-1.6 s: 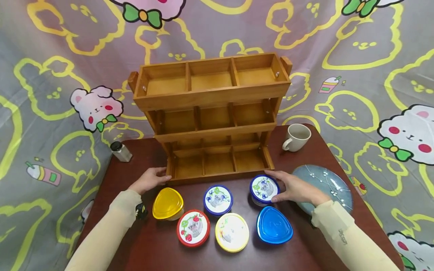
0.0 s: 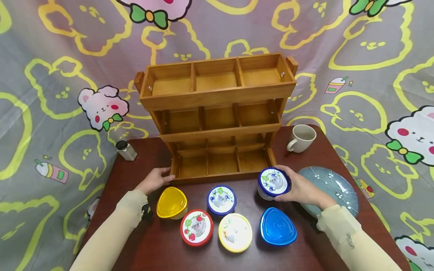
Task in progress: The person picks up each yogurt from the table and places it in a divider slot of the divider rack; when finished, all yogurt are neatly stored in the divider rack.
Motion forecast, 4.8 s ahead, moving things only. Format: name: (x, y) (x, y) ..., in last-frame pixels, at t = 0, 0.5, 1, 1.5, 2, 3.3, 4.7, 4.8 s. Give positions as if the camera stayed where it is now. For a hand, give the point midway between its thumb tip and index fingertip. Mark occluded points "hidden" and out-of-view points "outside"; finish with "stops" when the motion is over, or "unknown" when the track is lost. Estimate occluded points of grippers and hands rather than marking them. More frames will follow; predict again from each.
round blueberry yogurt cup with blue rim: (273, 184) (265, 166) (235, 158) (209, 159) (192, 157) (189, 162) stops
right hand: (275, 182) (267, 165) (236, 158) (210, 158) (193, 155) (190, 161) (216, 196) (215, 197)

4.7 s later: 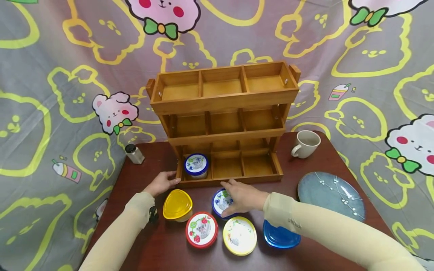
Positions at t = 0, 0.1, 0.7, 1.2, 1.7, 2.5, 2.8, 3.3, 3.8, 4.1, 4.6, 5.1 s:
round blueberry yogurt cup with blue rim: (223, 203) (223, 203) (226, 202) (229, 200) (230, 198) (230, 196) (230, 188) (230, 166) stops
right hand: (221, 198) (220, 199) (225, 200) (229, 199) (228, 199) (229, 196) (229, 187) (230, 165) stops

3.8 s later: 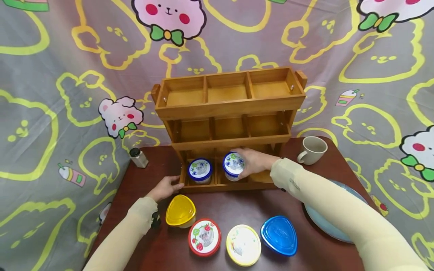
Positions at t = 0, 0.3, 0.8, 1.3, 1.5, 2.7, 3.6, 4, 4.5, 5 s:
right hand: (233, 165) (233, 164) (232, 167) (234, 167) (234, 167) (246, 166) (293, 228) (284, 234) (281, 232) (281, 229)

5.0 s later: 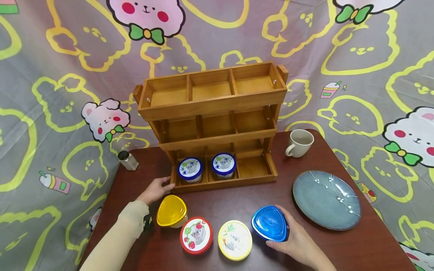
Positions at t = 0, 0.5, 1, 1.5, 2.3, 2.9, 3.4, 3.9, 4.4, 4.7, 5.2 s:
yogurt cup with triangular blue lid: (270, 224) (280, 194) (278, 167) (268, 162) (258, 158) (257, 161) stops
right hand: (270, 222) (283, 192) (281, 165) (271, 159) (260, 156) (259, 159) (259, 159) (259, 159) (259, 158) (264, 157) (273, 177)

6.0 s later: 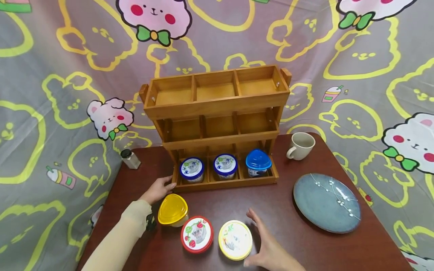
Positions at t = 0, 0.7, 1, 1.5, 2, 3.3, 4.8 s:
round yogurt cup with yellow rim: (235, 240) (235, 239) (235, 239) (237, 234) (246, 206) (201, 69) (173, 87)
right hand: (247, 234) (237, 235) (233, 238) (236, 233) (246, 205) (197, 57) (167, 77)

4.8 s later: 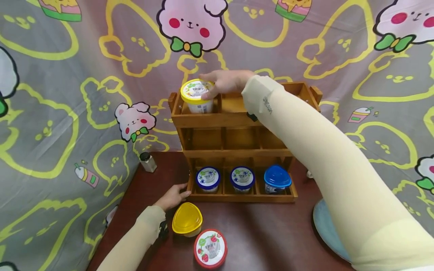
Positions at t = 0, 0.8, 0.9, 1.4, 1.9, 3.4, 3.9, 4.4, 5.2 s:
round strawberry yogurt cup with red rim: (210, 248) (210, 248) (210, 248) (210, 248) (210, 248) (225, 240) (249, 221) (262, 209) (275, 175)
right hand: (197, 86) (232, 153) (235, 176) (229, 235) (220, 243) (227, 241) (251, 224) (265, 211) (279, 179)

